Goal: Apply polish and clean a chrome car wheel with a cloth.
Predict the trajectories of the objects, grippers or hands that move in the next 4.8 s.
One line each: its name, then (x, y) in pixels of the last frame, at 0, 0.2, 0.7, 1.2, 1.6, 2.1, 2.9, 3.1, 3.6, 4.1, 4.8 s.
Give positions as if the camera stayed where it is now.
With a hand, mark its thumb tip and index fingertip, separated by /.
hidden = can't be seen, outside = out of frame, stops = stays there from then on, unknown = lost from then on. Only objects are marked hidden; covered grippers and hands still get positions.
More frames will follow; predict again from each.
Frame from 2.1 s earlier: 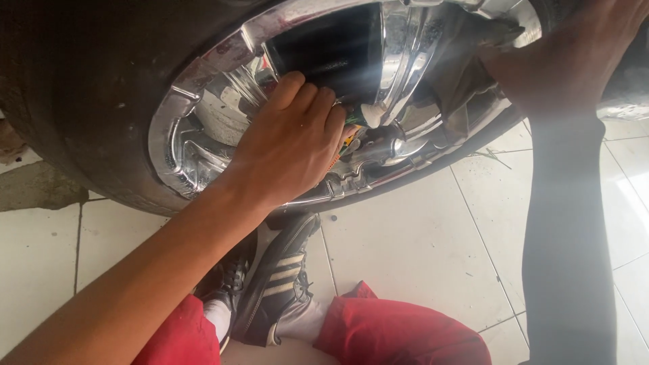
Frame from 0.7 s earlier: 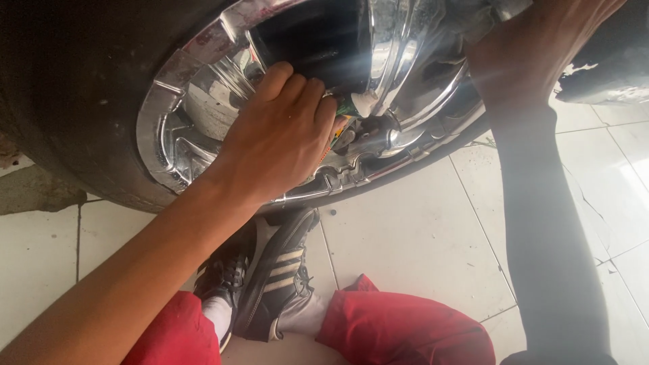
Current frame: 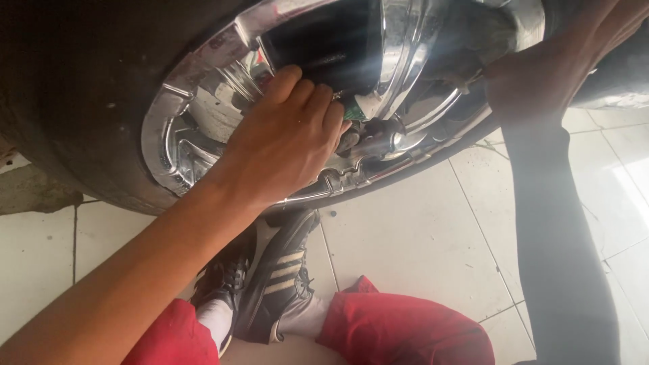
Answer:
green and black polish tube with white nozzle: (348, 109) (350, 111) (344, 112) (342, 193) (275, 282) (277, 274) (282, 260) (282, 255) (283, 256) (278, 257) (279, 261)
stained olive-gray cloth: (469, 46) (472, 48) (467, 56) (453, 170) (366, 231) (357, 230) (311, 246) (311, 248) (316, 243) (312, 249) (310, 252)
left hand: (347, 127)/(314, 123) (348, 129)/(314, 124) (344, 130)/(310, 128) (336, 207)/(324, 187) (271, 286)/(283, 265) unknown
right hand: (524, 70)/outside (505, 72)/(612, 27) (506, 71)/(605, 21) (478, 164)/(466, 159) (374, 223)/(366, 223) (361, 217)/(357, 218) (322, 238)/(306, 230) (323, 234)/(307, 221) (324, 240)/(323, 224) (319, 246)/(316, 231) (318, 243)/(310, 230)

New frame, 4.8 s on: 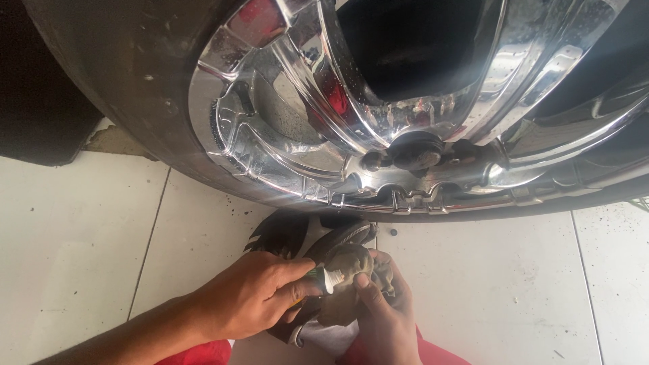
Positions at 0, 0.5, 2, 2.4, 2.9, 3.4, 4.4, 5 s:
green and black polish tube with white nozzle: (310, 284) (311, 285) (279, 293) (279, 304) (277, 302) (277, 306) stops
stained olive-gray cloth: (351, 280) (364, 292) (326, 292) (322, 299) (319, 299) (317, 305) stops
left hand: (315, 292)/(321, 282) (317, 293)/(309, 296) (288, 264)/(318, 283) (278, 273)/(304, 280) (278, 275)/(302, 276) (277, 279)/(307, 283) stops
right hand: (363, 275)/(360, 253) (376, 289)/(375, 244) (444, 283)/(497, 212) (562, 100)/outside (554, 95)/outside (583, 78)/outside (499, 166)/(524, 121) (510, 155)/(534, 98)

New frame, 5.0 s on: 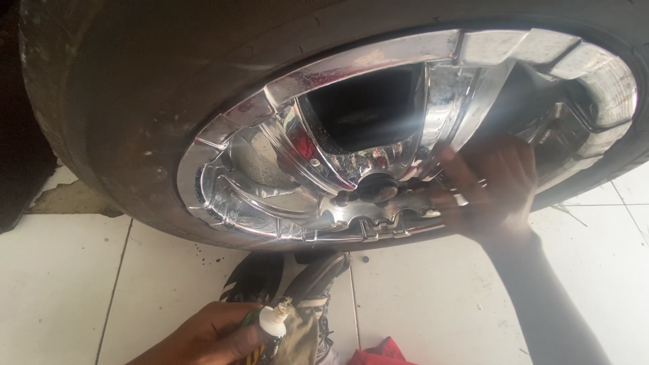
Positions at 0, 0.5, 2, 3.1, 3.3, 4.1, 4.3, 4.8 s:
right hand: (432, 186)/(439, 145) (461, 146)/(471, 88) (456, 134)/(487, 79) (421, 190)/(432, 162) (444, 140)/(476, 90) (417, 133)/(475, 71) (393, 203)/(439, 153) (445, 137)/(505, 83)

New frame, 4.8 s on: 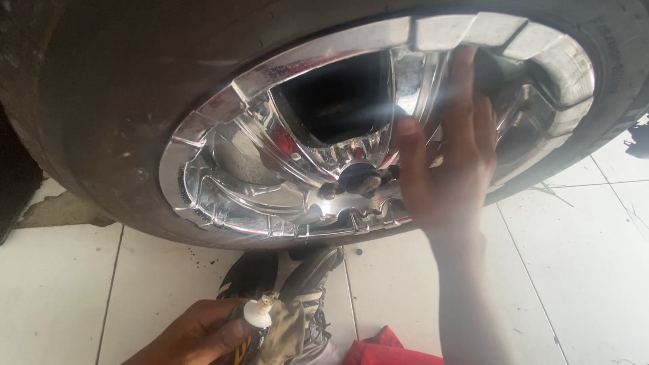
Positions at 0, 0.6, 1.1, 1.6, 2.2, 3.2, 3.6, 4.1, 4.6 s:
stained olive-gray cloth: (284, 330) (283, 330) (284, 327) (281, 330) (282, 334) (289, 331) (290, 321) (298, 317) (297, 326)
left hand: (244, 312)/(272, 309) (242, 312)/(272, 306) (243, 308)/(264, 304) (240, 311)/(267, 307) (241, 314)/(270, 312) (248, 310)/(282, 302) (257, 316)/(289, 302) (251, 326)/(267, 301) (255, 320)/(273, 300)
right hand: (412, 122)/(463, 65) (392, 155)/(430, 107) (390, 109)/(438, 52) (373, 183)/(402, 139) (375, 135)/(412, 90) (305, 307)/(310, 258) (267, 339)/(284, 294) (269, 345)/(281, 302) (330, 304)/(354, 245)

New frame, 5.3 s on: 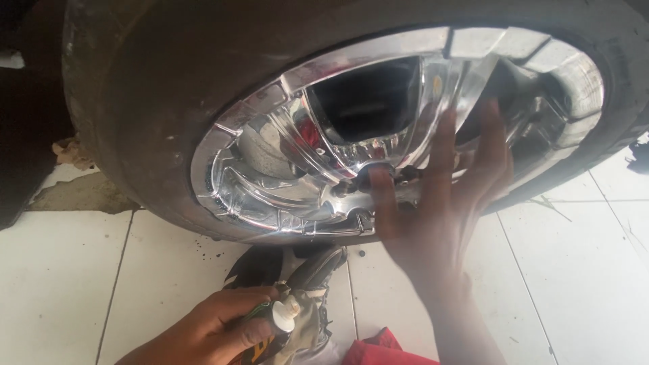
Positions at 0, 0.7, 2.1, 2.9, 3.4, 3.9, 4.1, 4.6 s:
left hand: (265, 319)/(283, 304) (251, 332)/(262, 303) (250, 324)/(261, 301) (246, 332)/(257, 301) (258, 319)/(268, 303) (251, 329)/(261, 304) (257, 326)/(275, 311) (258, 319)/(278, 309)
right hand: (376, 167)/(446, 115) (406, 140)/(435, 83) (377, 197)/(412, 155) (407, 159)/(466, 112) (388, 188)/(423, 143) (412, 111)/(499, 73) (398, 110)/(499, 67) (415, 111)/(426, 66)

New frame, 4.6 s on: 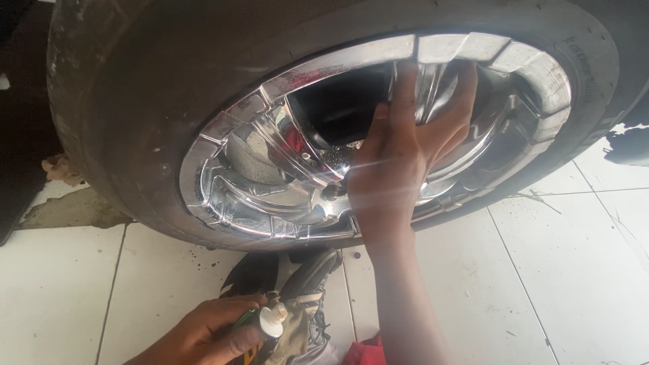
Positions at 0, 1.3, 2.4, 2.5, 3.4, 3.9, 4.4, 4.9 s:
green and black polish tube with white nozzle: (256, 345) (254, 346) (239, 334) (238, 334) (228, 326) (231, 335) (238, 327) (248, 321)
stained olive-gray cloth: (292, 331) (292, 331) (450, 142) (446, 98) (480, 87) (486, 89) (449, 125) (434, 126)
left hand: (253, 322)/(274, 311) (255, 325)/(271, 317) (238, 297)/(277, 304) (234, 302)/(267, 307) (220, 297)/(247, 313) (225, 305)/(251, 325) (227, 305)/(255, 331) (238, 303)/(258, 317)
right hand: (393, 113)/(398, 71) (374, 116)/(418, 77) (484, 153)/(500, 128) (458, 113)/(485, 88) (456, 115)/(447, 88) (467, 113)/(466, 87) (432, 139)/(428, 128) (414, 149)/(426, 119)

